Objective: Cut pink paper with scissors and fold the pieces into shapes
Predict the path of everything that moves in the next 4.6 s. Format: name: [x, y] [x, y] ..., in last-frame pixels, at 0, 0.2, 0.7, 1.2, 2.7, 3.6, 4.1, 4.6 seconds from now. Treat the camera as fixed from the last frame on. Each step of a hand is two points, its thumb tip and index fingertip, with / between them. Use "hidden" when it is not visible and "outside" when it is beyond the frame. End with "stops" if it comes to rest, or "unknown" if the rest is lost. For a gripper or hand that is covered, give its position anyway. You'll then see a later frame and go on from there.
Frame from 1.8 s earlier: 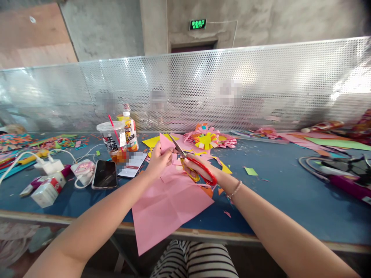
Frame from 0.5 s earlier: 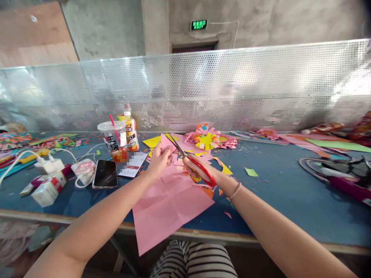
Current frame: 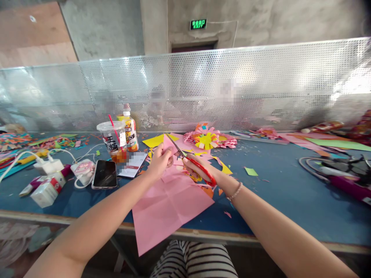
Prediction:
red and yellow scissors: [190, 160] [190, 160] [187, 160] [188, 160] [188, 159] [189, 159] [195, 156] [200, 157]
small pink paper square: [169, 145] [169, 146] [169, 146] [171, 147] [176, 151] [176, 152] [175, 152] hidden
left hand: [173, 149]/[169, 152] [174, 149]/[171, 151] [174, 149]/[172, 152] [176, 151]/[173, 154] [181, 154]/[175, 157] [181, 155]/[177, 157] [180, 154]/[179, 156] unknown
right hand: [182, 162]/[191, 166] [180, 162]/[190, 168] [178, 161]/[183, 167] [183, 163]/[188, 170] [183, 160]/[188, 171] [183, 160]/[189, 170] [188, 154]/[195, 159] [202, 161]/[205, 157]

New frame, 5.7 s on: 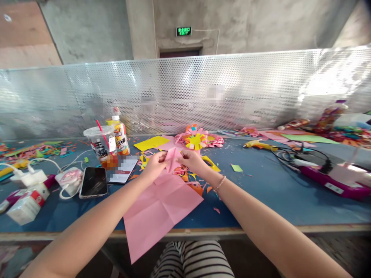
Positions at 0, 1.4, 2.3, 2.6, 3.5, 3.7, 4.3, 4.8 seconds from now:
left hand: [173, 161]/[173, 154] [173, 162]/[169, 156] [171, 160]/[173, 161] [169, 157]/[168, 157] [171, 160]/[171, 157] [173, 162]/[172, 159] [166, 157]/[167, 157] [170, 158]/[165, 154]
right hand: [175, 158]/[183, 161] [178, 155]/[178, 151] [182, 150]/[180, 147] [176, 158]/[177, 156] [177, 159]/[175, 157] [177, 161]/[178, 162] [179, 155]/[176, 155] [176, 158]/[175, 153]

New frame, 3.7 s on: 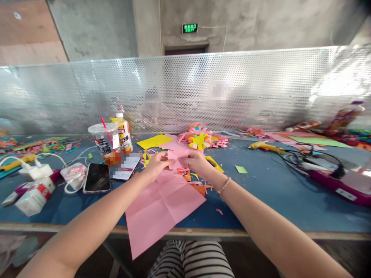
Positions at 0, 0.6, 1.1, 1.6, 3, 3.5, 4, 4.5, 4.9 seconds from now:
left hand: [175, 161]/[175, 158] [169, 156]/[169, 156] [173, 157]/[168, 152] [172, 156]/[168, 153] [172, 155]/[169, 156] [170, 152]/[168, 155] [170, 152]/[169, 154] [175, 158]/[174, 157] [175, 157]/[172, 160]
right hand: [180, 161]/[181, 162] [182, 154]/[179, 154] [179, 157]/[178, 152] [179, 158]/[177, 152] [180, 155]/[181, 157] [180, 153]/[183, 157] [179, 155]/[180, 155] [178, 157]/[178, 159] [178, 158]/[179, 161]

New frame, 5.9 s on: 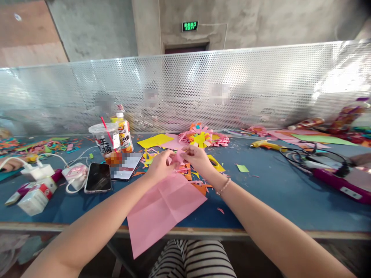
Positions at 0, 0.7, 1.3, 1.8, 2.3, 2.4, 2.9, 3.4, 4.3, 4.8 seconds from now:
left hand: [178, 164]/[177, 156] [171, 158]/[174, 154] [168, 156]/[171, 156] [175, 157]/[173, 153] [175, 156]/[172, 153] [175, 156]/[173, 153] [175, 156]/[174, 154] [177, 158]/[175, 156] [176, 156]/[173, 158] [175, 154]/[172, 157]
right hand: [181, 154]/[182, 152] [178, 159]/[179, 148] [183, 157]/[182, 155] [178, 157]/[179, 153] [179, 157]/[179, 153] [179, 157]/[180, 153] [179, 161]/[177, 156] [180, 160]/[177, 157] [179, 157]/[178, 159] [179, 156]/[180, 158]

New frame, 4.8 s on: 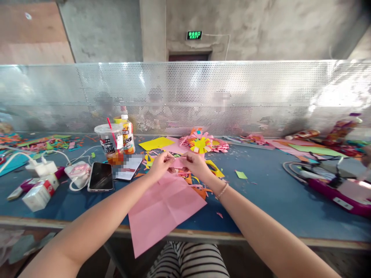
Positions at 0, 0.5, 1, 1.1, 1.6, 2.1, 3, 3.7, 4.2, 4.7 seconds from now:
left hand: [177, 158]/[173, 160] [177, 158]/[174, 160] [177, 160]/[173, 162] [177, 159]/[173, 162] [176, 160]/[173, 164] [174, 157]/[170, 162] [178, 165]/[177, 168] [174, 160]/[175, 157] [176, 162]/[178, 161] [175, 160]/[175, 156]

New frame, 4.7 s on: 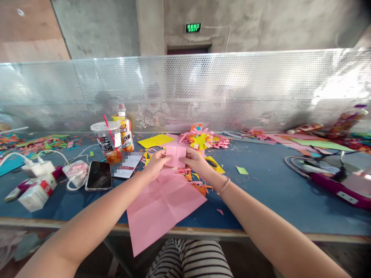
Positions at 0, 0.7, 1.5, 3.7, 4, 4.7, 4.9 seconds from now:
left hand: [174, 157]/[174, 152] [171, 157]/[172, 151] [172, 154]/[169, 145] [175, 158]/[172, 150] [178, 158]/[176, 154] [178, 157]/[180, 154] [178, 156]/[179, 153]
right hand: [179, 159]/[179, 156] [185, 154]/[181, 153] [186, 151]/[180, 153] [185, 161]/[177, 157] [185, 159]/[178, 148] [179, 160]/[175, 148] [181, 158]/[180, 150]

